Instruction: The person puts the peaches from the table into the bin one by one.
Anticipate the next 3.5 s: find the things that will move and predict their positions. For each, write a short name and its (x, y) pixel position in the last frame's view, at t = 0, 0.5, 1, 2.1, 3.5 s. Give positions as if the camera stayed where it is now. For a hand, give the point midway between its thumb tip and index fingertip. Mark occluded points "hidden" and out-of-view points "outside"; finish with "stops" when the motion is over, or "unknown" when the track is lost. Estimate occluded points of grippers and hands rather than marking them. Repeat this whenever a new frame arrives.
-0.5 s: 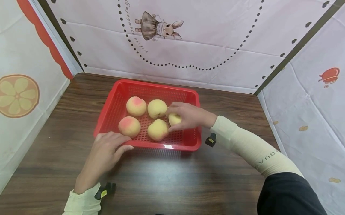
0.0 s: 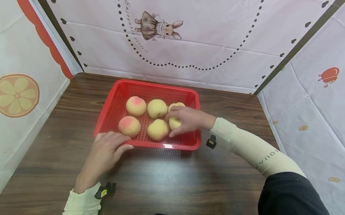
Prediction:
yellow peach: (177, 122) (177, 125) (178, 127) (178, 128) (177, 130)
right hand: (161, 128) (161, 133) stops

